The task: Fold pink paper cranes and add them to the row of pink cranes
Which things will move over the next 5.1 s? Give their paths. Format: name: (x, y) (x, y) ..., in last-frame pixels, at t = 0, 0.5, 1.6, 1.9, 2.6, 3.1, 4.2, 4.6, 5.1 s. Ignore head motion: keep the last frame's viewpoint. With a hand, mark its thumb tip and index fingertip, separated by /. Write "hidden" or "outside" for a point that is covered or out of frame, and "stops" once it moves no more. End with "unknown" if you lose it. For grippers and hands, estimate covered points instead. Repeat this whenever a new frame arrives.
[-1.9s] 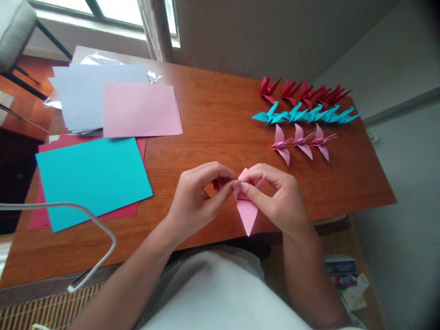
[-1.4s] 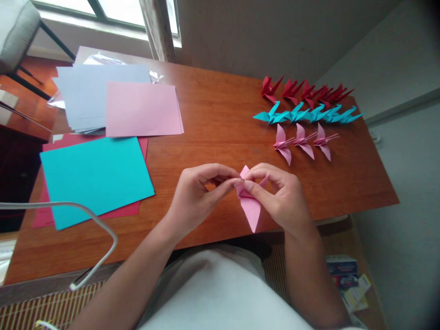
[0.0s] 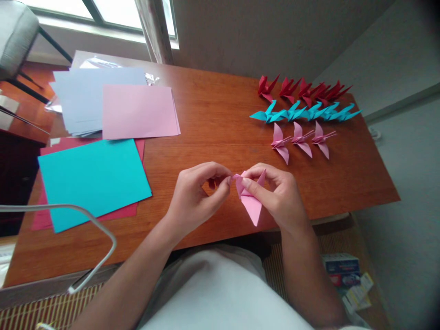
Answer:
pink paper crane: (250, 195) (241, 194) (245, 177) (239, 179) (248, 179) (236, 188) (235, 165) (227, 176) (219, 174)
left hand: (232, 180)/(231, 187) (230, 178)/(232, 183) (239, 181)/(226, 196) (238, 179)/(231, 183) (224, 165)/(222, 181) (222, 165)/(220, 174) (220, 171)/(229, 163) (232, 169)/(224, 186) (234, 176)/(231, 183)
right hand: (242, 180)/(243, 186) (240, 180)/(239, 186) (262, 173)/(259, 163) (251, 182)/(249, 184) (266, 170)/(254, 171) (255, 173)/(251, 177) (260, 172)/(249, 170) (236, 197)/(232, 197) (238, 195)/(229, 199)

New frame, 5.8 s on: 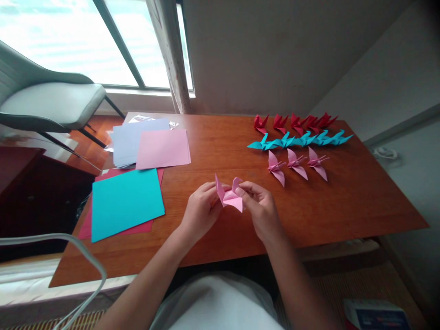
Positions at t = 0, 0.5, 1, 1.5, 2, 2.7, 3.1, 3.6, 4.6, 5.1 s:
pink paper crane: (230, 196) (230, 195) (231, 197) (229, 198) (229, 199) (229, 202) (228, 190) (234, 197) (240, 194) (240, 193)
left hand: (222, 199)/(234, 191) (225, 192)/(223, 190) (222, 189)/(222, 191) (221, 188)/(217, 188) (221, 187)/(217, 189) (218, 181)/(224, 189) (223, 186)/(219, 188) (232, 198)/(226, 195) (229, 195)/(227, 194) (222, 190)/(222, 188)
right hand: (236, 189)/(233, 189) (237, 192)/(236, 192) (238, 194)/(237, 193) (236, 196)/(234, 195) (237, 195)/(235, 196) (236, 198)/(234, 199) (236, 203)/(235, 195) (249, 195)/(249, 196) (254, 193)/(254, 189) (258, 188)/(254, 190)

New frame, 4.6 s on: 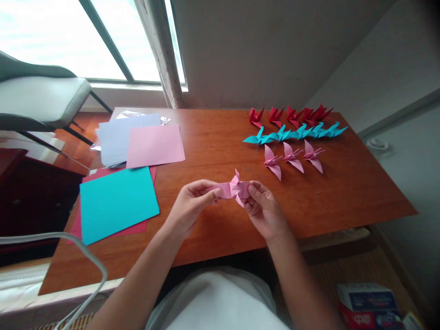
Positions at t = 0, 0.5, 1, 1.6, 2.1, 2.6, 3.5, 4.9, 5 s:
pink paper crane: (236, 190) (236, 189) (232, 202) (225, 191) (231, 187) (238, 190) hidden (328, 154) (328, 154)
left hand: (225, 192)/(223, 191) (217, 187)/(217, 185) (213, 189)/(216, 173) (207, 183)/(208, 173) (212, 183)/(214, 175) (217, 183)/(219, 178) (223, 188)/(223, 186) (226, 187)/(227, 188) (226, 187)/(227, 189)
right hand: (250, 188)/(250, 184) (255, 183)/(251, 185) (241, 192)/(243, 176) (241, 188)/(245, 182) (259, 192)/(262, 178) (241, 201)/(235, 191) unknown

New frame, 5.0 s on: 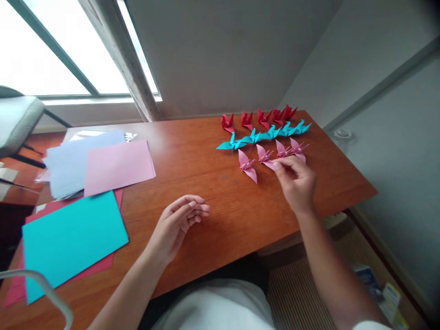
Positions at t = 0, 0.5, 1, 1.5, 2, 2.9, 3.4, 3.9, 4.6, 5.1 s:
pink paper sheet: (119, 166) (119, 166) (119, 166) (119, 166) (119, 166) (122, 167) (121, 164) (121, 162) (120, 160) (197, 205)
left hand: (199, 203)/(202, 204) (203, 218)/(207, 221) (204, 218)/(208, 218) (167, 219)/(172, 218) (93, 209)/(97, 203) (111, 192)/(120, 192) (117, 183)/(114, 179) unknown
right hand: (277, 164)/(273, 166) (206, 212)/(204, 216) (206, 212)/(205, 216) (204, 215)/(204, 217) (206, 216)/(205, 218) (206, 216)/(202, 220) (205, 214)/(202, 218) (205, 214)/(202, 219) (205, 215)/(202, 219) (213, 246)/(203, 231)

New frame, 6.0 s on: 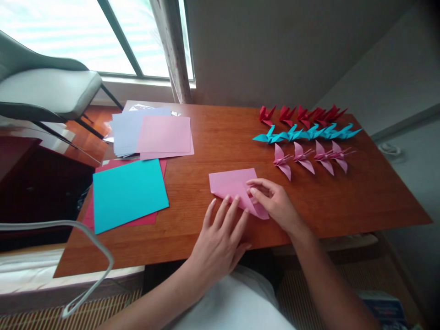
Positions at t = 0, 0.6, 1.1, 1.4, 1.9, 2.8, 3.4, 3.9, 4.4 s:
pink paper sheet: (237, 189) (241, 188) (234, 192) (231, 195) (230, 193) (238, 216) stops
left hand: (250, 245)/(248, 211) (254, 250)/(254, 214) (246, 254)/(249, 220) (246, 254)/(247, 218) (245, 247)/(244, 214) (238, 205)/(234, 208) stops
right hand: (251, 189)/(246, 184) (247, 182)/(248, 167) (241, 185)/(241, 170) (244, 186)/(237, 181) (241, 184)/(238, 183) (240, 203)/(238, 203) (242, 202)/(240, 206) stops

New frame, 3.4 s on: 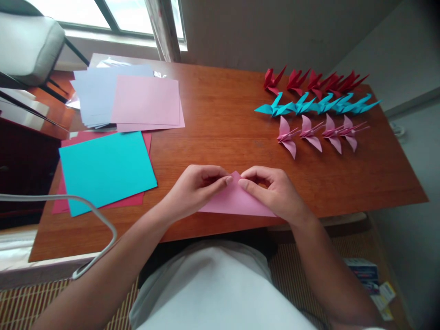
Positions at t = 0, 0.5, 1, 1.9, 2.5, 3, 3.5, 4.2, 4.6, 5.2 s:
pink paper sheet: (235, 197) (236, 198) (236, 199) (236, 200) (250, 191) (248, 190) (245, 194) (245, 193) (244, 192) (238, 191)
left hand: (236, 181)/(231, 191) (236, 181)/(233, 189) (235, 182)/(232, 190) (234, 182)/(231, 191) (231, 189)/(227, 188) (225, 182)/(221, 174) (219, 175)/(214, 181) (219, 174)/(213, 180) (218, 173)/(212, 178) (210, 178)/(203, 181)
right hand: (239, 182)/(237, 186) (240, 182)/(238, 185) (240, 182)/(239, 186) (240, 183)/(240, 186) (259, 170)/(258, 171) (271, 174)/(271, 175) (266, 175)/(267, 175) (264, 174)/(264, 174) (262, 173)/(262, 175) (250, 170)/(251, 174)

